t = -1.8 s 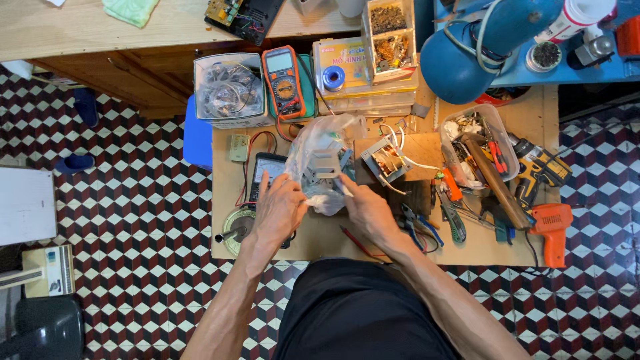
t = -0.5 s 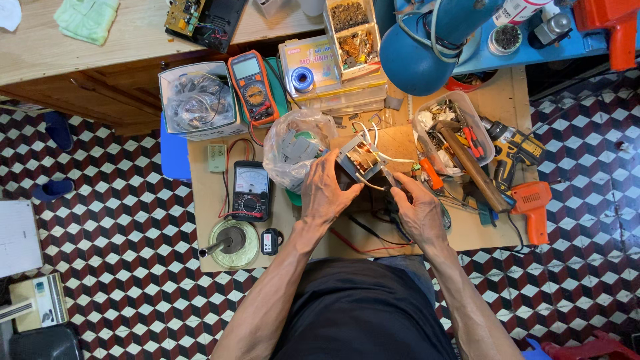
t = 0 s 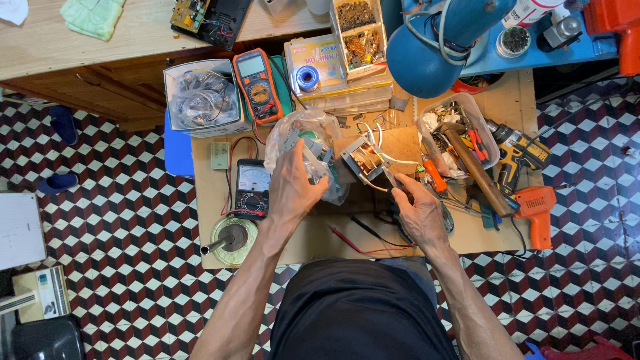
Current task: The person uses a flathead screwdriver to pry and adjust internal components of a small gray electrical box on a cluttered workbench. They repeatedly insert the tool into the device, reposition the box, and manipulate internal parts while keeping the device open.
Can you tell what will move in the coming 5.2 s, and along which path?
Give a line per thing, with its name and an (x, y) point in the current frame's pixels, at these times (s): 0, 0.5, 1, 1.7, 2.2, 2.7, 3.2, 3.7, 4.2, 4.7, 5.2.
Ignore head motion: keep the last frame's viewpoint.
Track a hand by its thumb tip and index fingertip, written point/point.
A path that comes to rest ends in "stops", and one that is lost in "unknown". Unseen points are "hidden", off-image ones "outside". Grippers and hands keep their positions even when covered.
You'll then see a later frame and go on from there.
flat-bladed tool with orange handle: (392, 180) (372, 188) (369, 184) (367, 181) (364, 179) (364, 177) (365, 180) (383, 180) (387, 169) (380, 179) (374, 188)
left hand: (323, 180)/(298, 142) (338, 183)/(327, 139) (362, 184)/(343, 140) (361, 186)/(345, 140) (360, 185)/(347, 140) (361, 184)/(345, 139) stops
right hand: (396, 191)/(399, 175) (377, 201)/(377, 184) (376, 201)/(375, 184) (377, 200)/(372, 174) (378, 199)/(371, 177) (383, 194)/(374, 172) (381, 196)/(374, 174) (386, 193)/(387, 174) (395, 179)/(389, 177) (397, 177)/(396, 179) (374, 198)/(384, 168)

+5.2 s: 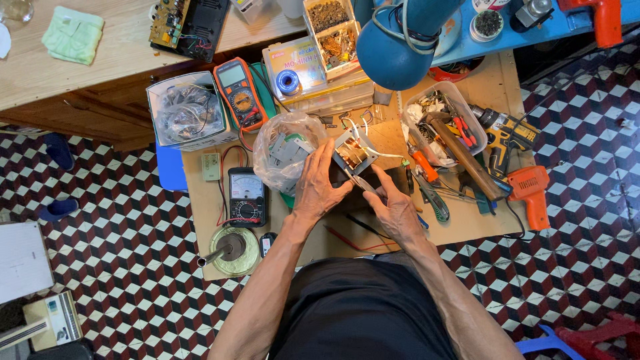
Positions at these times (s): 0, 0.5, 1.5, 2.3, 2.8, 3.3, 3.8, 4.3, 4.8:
small gray transformer with copper coil and white wires: (353, 154) (356, 156) (360, 157) (363, 156) (365, 154) (370, 153) (365, 154) (353, 161) (343, 161)
flat-bladed tool with orange handle: (366, 186) (367, 183) (382, 177) (378, 165) (384, 155) (406, 150) (426, 146) (442, 234) (403, 238)
narrow gray metal strip: hidden hidden hidden hidden hidden hidden (410, 146) (410, 201) (367, 202)
left hand: (350, 184)/(329, 138) (362, 183)/(333, 138) (351, 178)/(340, 139) (351, 179)/(340, 139) (351, 178)/(343, 139) (350, 175)/(343, 139) (341, 169)/(341, 155) (346, 150)/(343, 138) (331, 142)/(332, 142)
right hand: (367, 196)/(375, 165) (364, 194)/(370, 171) (380, 182)/(387, 160) (380, 171)/(376, 164) (389, 159)/(388, 159) (385, 152)/(394, 145) (416, 155)/(422, 159) (420, 218)/(422, 224) (381, 221)/(382, 226)

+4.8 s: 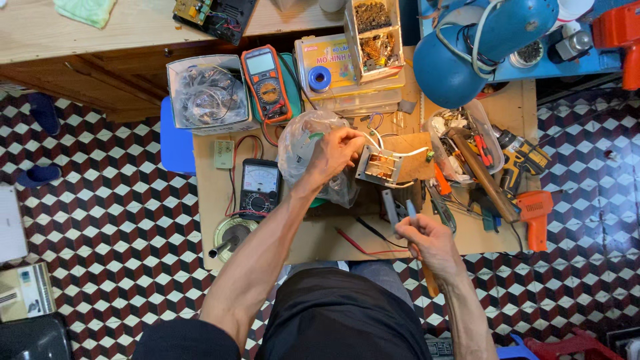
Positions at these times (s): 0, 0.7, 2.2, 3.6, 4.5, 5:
small gray transformer with copper coil and white wires: (379, 166) (401, 166) stops
flat-bladed tool with orange handle: (422, 248) hidden (425, 224) (426, 231) (371, 234) (375, 241)
clear plastic bag of metal plates: (311, 152) (322, 154) (327, 158) (327, 158) (323, 172) (323, 173)
E-shaped gray metal plate: hidden hidden (368, 162) (321, 156) hidden hidden
left hand: (361, 143)/(360, 142) (345, 177)/(341, 160) (354, 178)/(355, 179) (324, 163)/(324, 171) (307, 218)/(286, 170) (297, 167)/(290, 167)
right hand: (402, 228)/(401, 233) (393, 194)/(392, 201) (418, 190)/(414, 194) (415, 203)/(411, 205) (335, 234)/(324, 208) (351, 237)/(351, 213)

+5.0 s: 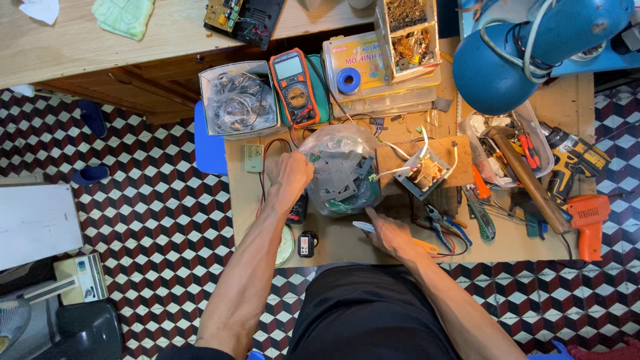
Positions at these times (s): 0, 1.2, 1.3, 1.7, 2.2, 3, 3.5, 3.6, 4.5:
small gray transformer with copper coil and white wires: (423, 172) (421, 159) (421, 156) (402, 155) stops
flat-bladed tool with orange handle: (395, 237) (472, 187) (477, 174) (461, 151) (439, 155) (435, 157) (437, 153) (436, 154) (433, 151)
left hand: (313, 164)/(305, 164) (423, 188)/(398, 159) (418, 186)/(398, 159) (380, 174)/(383, 136) (419, 173)/(374, 150) (418, 173)/(372, 151) (417, 175)/(371, 151) (417, 176)/(371, 152) (408, 200)/(363, 181)
right hand: (370, 233)/(369, 209) (473, 183)/(462, 190) (482, 174)/(471, 182) (470, 150)/(464, 154) (445, 156)/(442, 158) (444, 158)/(443, 161) (445, 155)/(447, 163) (443, 157)/(444, 168) (441, 155)/(441, 167)

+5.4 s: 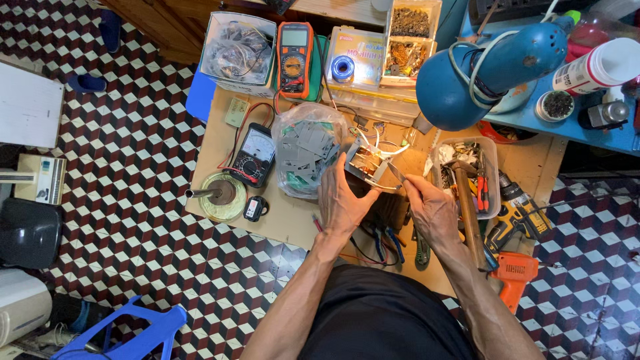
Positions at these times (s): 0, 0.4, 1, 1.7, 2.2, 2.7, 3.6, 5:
flat-bladed tool with orange handle: (400, 178) (409, 200) (414, 198) (420, 178) (420, 184) (432, 189) hidden hidden
narrow gray metal strip: hidden hidden hidden hidden (403, 132) (410, 153) (305, 156) (318, 141)
left hand: (379, 191)/(342, 154) (377, 190)/(345, 151) (377, 191)/(348, 152) (381, 186)/(352, 147) (379, 189)/(345, 150) (376, 189)/(347, 153) (307, 153)/(311, 160) (280, 190)/(281, 192)
right hand: (409, 185)/(409, 179) (396, 200)/(396, 187) (401, 195)/(402, 181) (404, 162)/(398, 164) (417, 151)/(414, 153) (426, 164)/(421, 168) (454, 177)/(450, 188) (461, 153)/(466, 154)

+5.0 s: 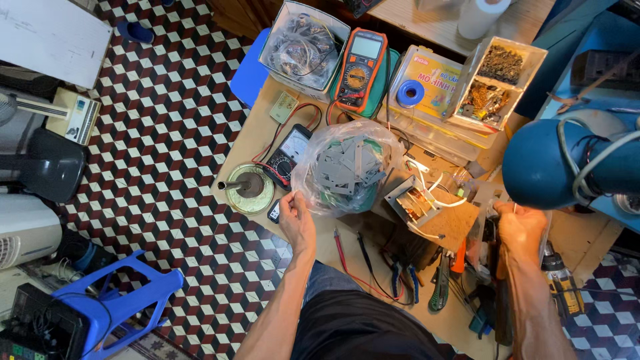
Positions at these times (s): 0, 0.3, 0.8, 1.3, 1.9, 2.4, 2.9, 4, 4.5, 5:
flat-bladed tool with orange handle: hidden (521, 282) (511, 292) (518, 308) (382, 227) (440, 280) (441, 229) (422, 233) (428, 236) (430, 228)
clear plastic bag of metal plates: (345, 168) (343, 168) (338, 165) (328, 163) (338, 167) (353, 171) stops
E-shaped gray metal plate: hidden (513, 236) (496, 257) (545, 268) (357, 172) hidden hidden hidden hidden hidden
left hand: (299, 195)/(299, 196) (302, 196)/(297, 191) (302, 205)/(293, 194) (293, 210)/(280, 199) (312, 210)/(303, 193) (411, 220)/(385, 176) (403, 217)/(389, 169) (403, 220)/(387, 172) (350, 220)/(327, 177) (391, 231)/(377, 178)
right hand: (496, 203)/(501, 204) (520, 247)/(520, 244) (498, 261)/(501, 261) (530, 271)/(531, 278) (367, 202)/(361, 203) (448, 261)/(431, 254) (446, 233)/(440, 225) (424, 234)/(412, 233) (430, 236)/(417, 242) (435, 236)/(425, 232)

